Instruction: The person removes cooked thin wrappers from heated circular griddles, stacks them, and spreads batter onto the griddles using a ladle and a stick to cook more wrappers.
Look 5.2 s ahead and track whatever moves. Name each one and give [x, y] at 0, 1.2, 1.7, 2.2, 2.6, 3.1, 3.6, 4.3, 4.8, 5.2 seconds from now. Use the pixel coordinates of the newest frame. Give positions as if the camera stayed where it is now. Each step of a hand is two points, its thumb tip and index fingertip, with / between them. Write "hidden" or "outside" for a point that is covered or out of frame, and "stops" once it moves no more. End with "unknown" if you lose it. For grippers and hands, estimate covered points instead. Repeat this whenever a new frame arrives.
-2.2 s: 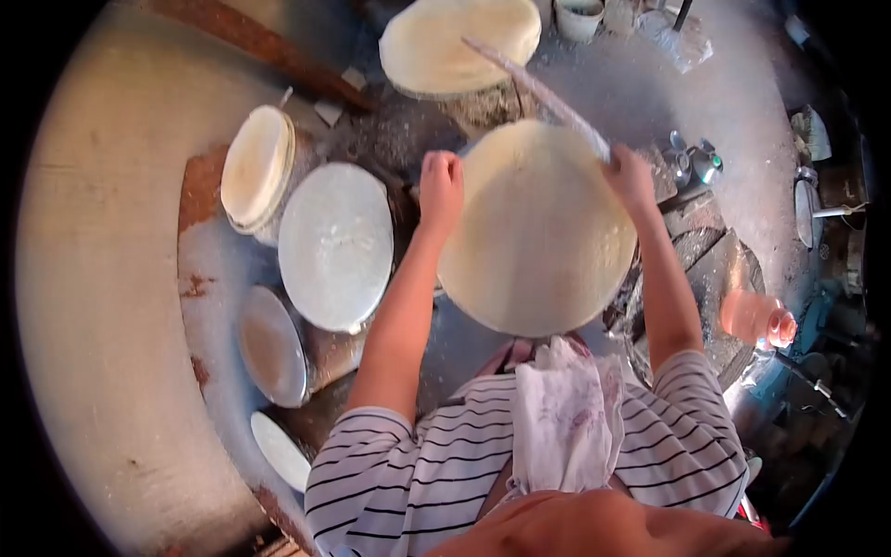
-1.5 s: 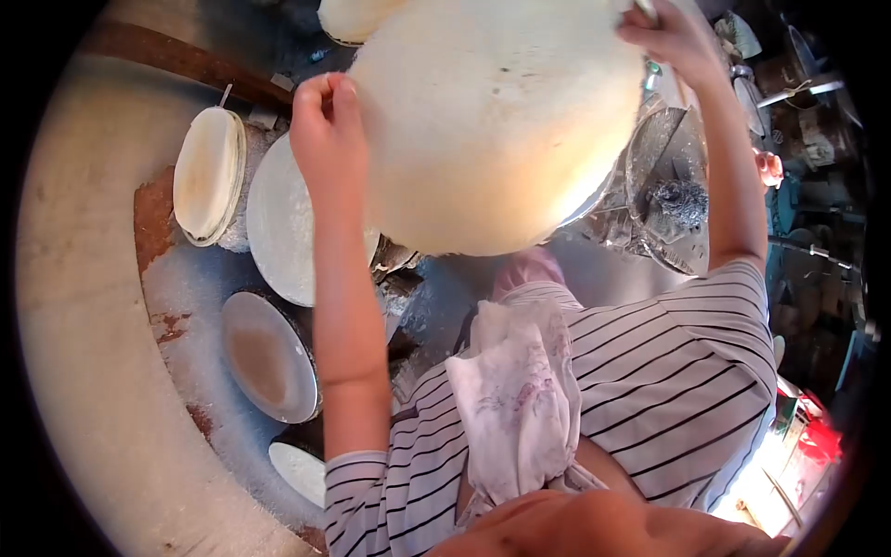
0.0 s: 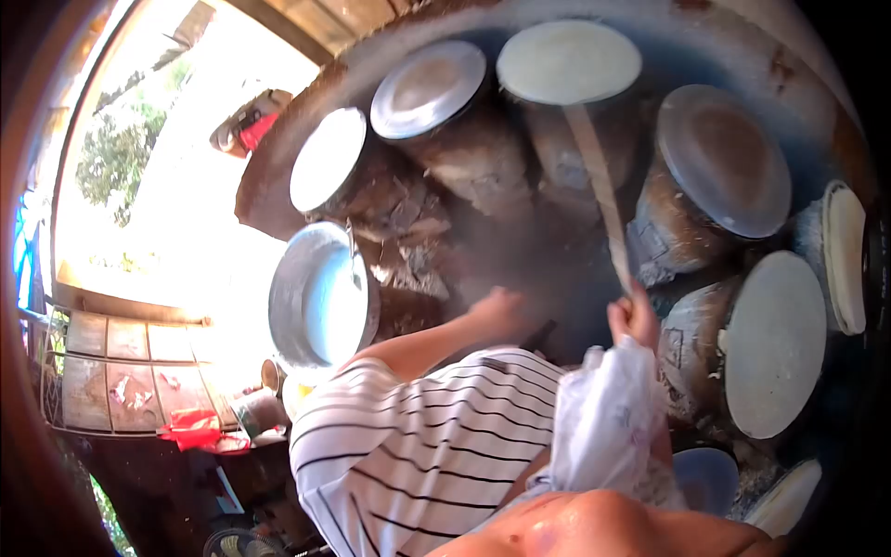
long flat wooden stick: [601, 195] [296, 397] [309, 411] [303, 408] [313, 407] [308, 414] [313, 409] [306, 409] [302, 272] [331, 254]
metal ladle: [352, 253] [279, 364] [280, 395] [280, 395] [285, 390] [285, 394] [288, 391] [280, 389] [267, 331] [298, 292]
left hand: [519, 318]/[519, 297] [325, 356]/[330, 352] [336, 404]/[340, 399] [340, 409]/[345, 404] [361, 434]/[367, 428] [346, 415]/[352, 409] [360, 433]/[366, 427] [338, 395]/[341, 389] [304, 330]/[304, 327] [331, 293]/[332, 292]
right hand: [613, 304]/[623, 272] [309, 393]/[311, 391] [316, 408]/[316, 406] [309, 405]/[310, 401] [320, 406]/[319, 403] [316, 410]/[314, 406] [321, 406]/[320, 403] [319, 405]/[318, 402] [322, 260]/[319, 259] [347, 251]/[351, 249]

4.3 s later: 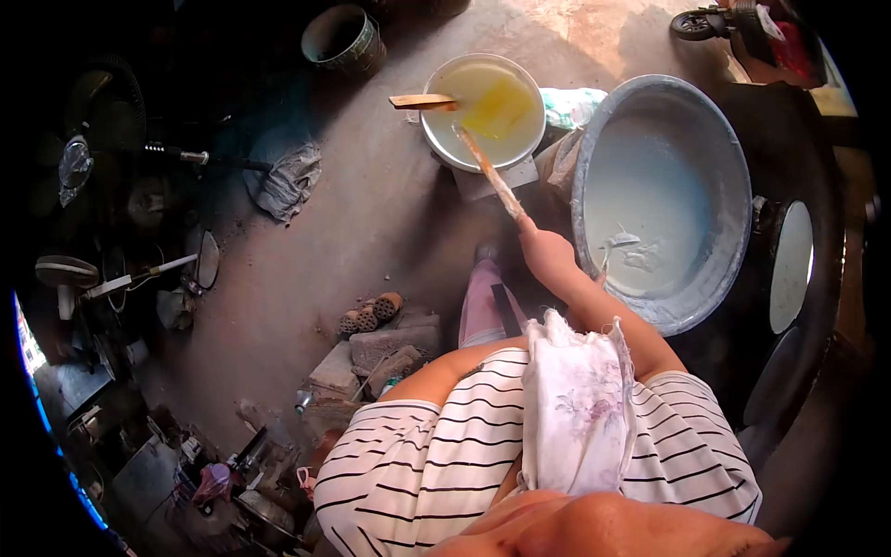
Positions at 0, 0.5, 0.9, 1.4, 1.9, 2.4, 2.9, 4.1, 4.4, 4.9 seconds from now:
long flat wooden stick: [494, 178] [736, 279] [726, 293] [706, 291] [785, 360] [801, 342] [794, 409] [759, 431] [763, 425] [770, 420]
metal ladle: [606, 262] [672, 258] [678, 243] [688, 259] [813, 336] [831, 327] [813, 378] [783, 406] [786, 384] [794, 368]
left hand: [564, 313]/[561, 287] [675, 277]/[670, 247] [684, 254]/[678, 232] [693, 257]/[692, 253] [814, 327]/[806, 348] [831, 316]/[826, 337] [810, 374]/[804, 380] [784, 404]/[782, 407] [785, 389]/[786, 384] [790, 369]/[796, 368]
right hand: [524, 239]/[523, 221] [733, 337]/[734, 318] [721, 338]/[719, 328] [699, 328]/[696, 320] [767, 393]/[770, 374] [769, 390]/[772, 372] [760, 436]/[768, 421] [739, 432]/[744, 433] [741, 428]/[748, 427] [748, 427]/[754, 426]

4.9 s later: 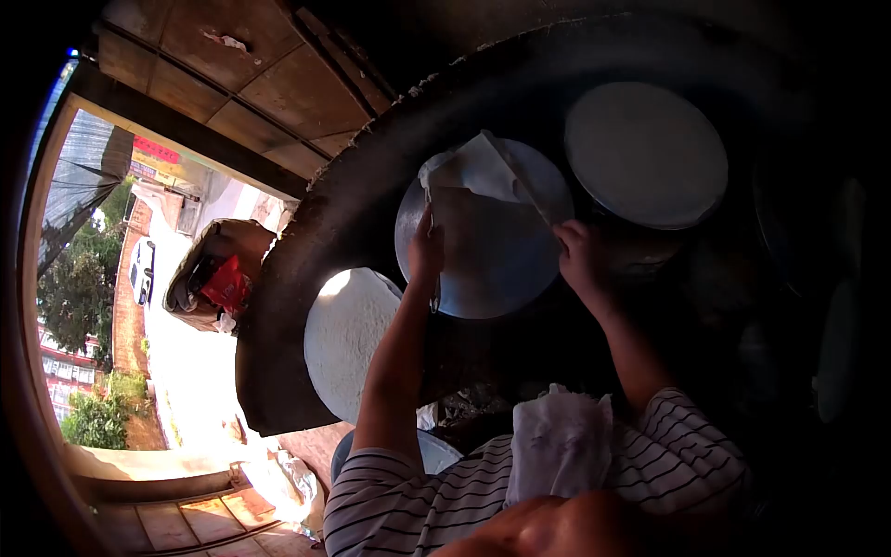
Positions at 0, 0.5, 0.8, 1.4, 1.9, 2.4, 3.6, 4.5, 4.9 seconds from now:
long flat wooden stick: [523, 185] [498, 187] [466, 191] [470, 203] [472, 210] [456, 207] [466, 334] [550, 246] [566, 228]
metal ladle: [429, 209] [410, 252] [418, 282] [425, 295] [417, 318] [426, 316] [384, 441] [418, 367] [507, 257]
left hand: [436, 222]/[427, 199] [425, 272]/[407, 252] [426, 297]/[415, 279] [436, 310]/[418, 292] [442, 309]/[402, 309] [461, 317]/[415, 320] [414, 456]/[374, 429] [462, 396]/[419, 361] [535, 290]/[502, 255]
right hand: [565, 242]/[556, 225] [543, 229]/[531, 220] [522, 212]/[511, 213] [535, 202]/[521, 205] [542, 188]/[525, 193] [516, 186]/[498, 190] [479, 364]/[476, 345] [580, 286]/[575, 273] [607, 251]/[599, 237]

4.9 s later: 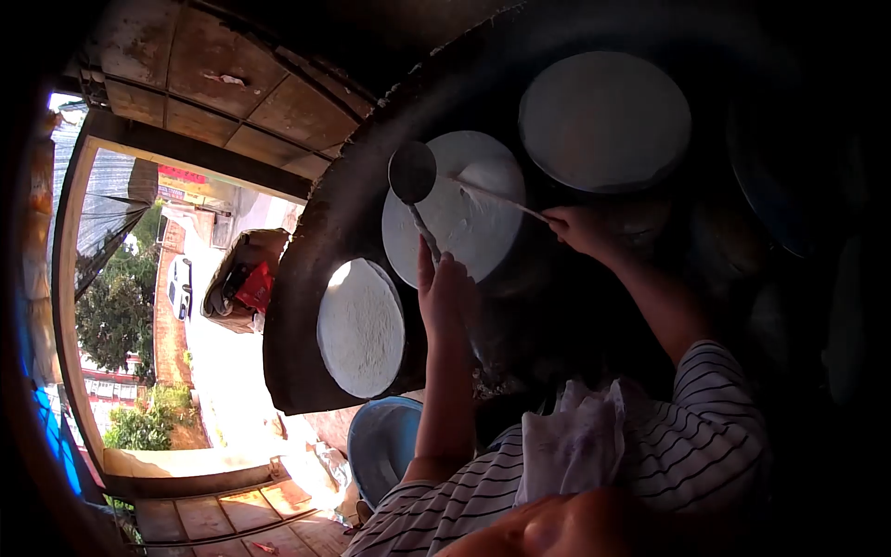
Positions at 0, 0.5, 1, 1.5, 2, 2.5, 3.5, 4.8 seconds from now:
long flat wooden stick: [508, 203] [523, 202] [486, 256] [505, 280] [836, 261] [846, 227] [838, 188] [800, 153]
metal ladle: [425, 233] [424, 240] [465, 279] [384, 197] [842, 195] [838, 183] [770, 109] [782, 212]
left hand: [447, 257]/[425, 232] [425, 236]/[423, 250] [465, 262]/[462, 278] [369, 191]/[369, 230] [839, 186]/[832, 191] [838, 184]/[837, 183] [766, 126]/[770, 104] [783, 255]/[778, 216]
right hand: [551, 220]/[544, 209] [560, 220]/[555, 210] [523, 285]/[518, 273] [565, 313]/[557, 295] [814, 294]/[822, 284] [816, 270]/[827, 261] [822, 244]/[825, 231] [822, 208]/[818, 196]

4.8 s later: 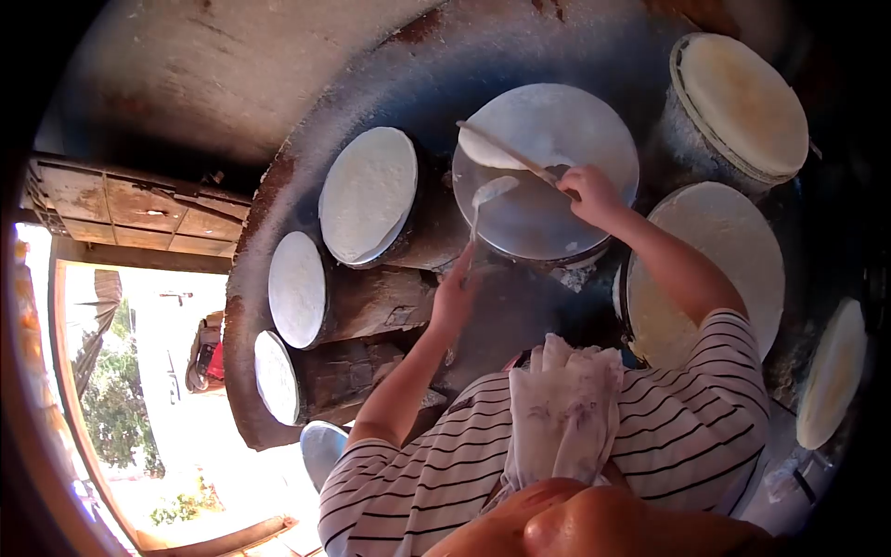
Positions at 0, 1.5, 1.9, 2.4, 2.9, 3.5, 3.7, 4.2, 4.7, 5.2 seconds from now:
long flat wooden stick: [518, 156] [558, 189] [451, 224] [491, 268] [537, 267] [598, 232] [597, 221] [588, 248] [603, 271] [596, 254]
metal ladle: [472, 240] [472, 256] [357, 252] [294, 285] [321, 279] [444, 247] [477, 233] [514, 187] [507, 189] [458, 252]
left hand: [477, 280]/[469, 245] [481, 296]/[468, 265] [357, 288]/[358, 246] [298, 311]/[296, 283] [327, 307]/[327, 280] [440, 287]/[447, 241] [468, 278]/[473, 230] [505, 186]/[482, 205] [509, 179]/[493, 191] [443, 243]/[430, 265]
right hand: [575, 196]/[562, 187] [600, 252]/[594, 239] [469, 275]/[476, 258] [474, 300]/[488, 288] [530, 320]/[540, 306] [598, 281]/[604, 267] [602, 266]/[607, 245] [579, 294]/[589, 278] [589, 311]/[596, 297] [591, 283]/[600, 265]

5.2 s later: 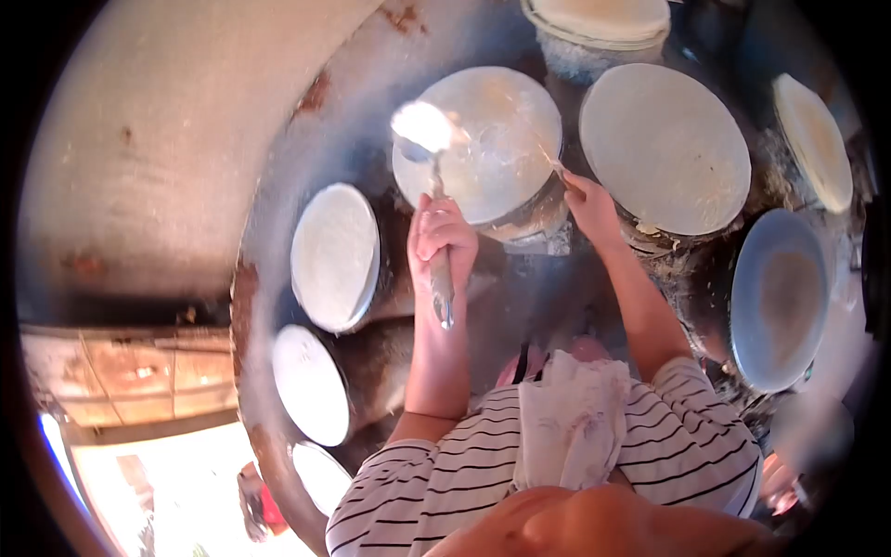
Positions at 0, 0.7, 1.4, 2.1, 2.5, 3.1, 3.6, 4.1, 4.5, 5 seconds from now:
long flat wooden stick: [555, 166] [727, 374] [821, 366] [819, 336] [817, 326] [819, 312] [805, 327] [819, 285] [801, 316] [802, 368]
metal ladle: [437, 195] [730, 475] [825, 366] [804, 286] [789, 272] [764, 329] [755, 364] [748, 385] [749, 401] [724, 408]
left hand: [419, 196]/[418, 219] [725, 469]/[691, 506] [826, 371]/[827, 364] [797, 305]/[806, 281] [780, 293]/[790, 267] [756, 358]/[764, 325] [738, 393]/[753, 367] [730, 418]/[739, 391] [727, 439]/[741, 410] [719, 430]/[723, 398]
right hand: [568, 191]/[566, 173] [713, 414]/[727, 397] [782, 404]/[794, 397] [787, 384]/[794, 372] [794, 373]/[800, 361] [811, 366]/[815, 349] [804, 367]/[805, 356] [816, 333]/[816, 323] [812, 351]/[811, 339] [805, 406]/[806, 392]

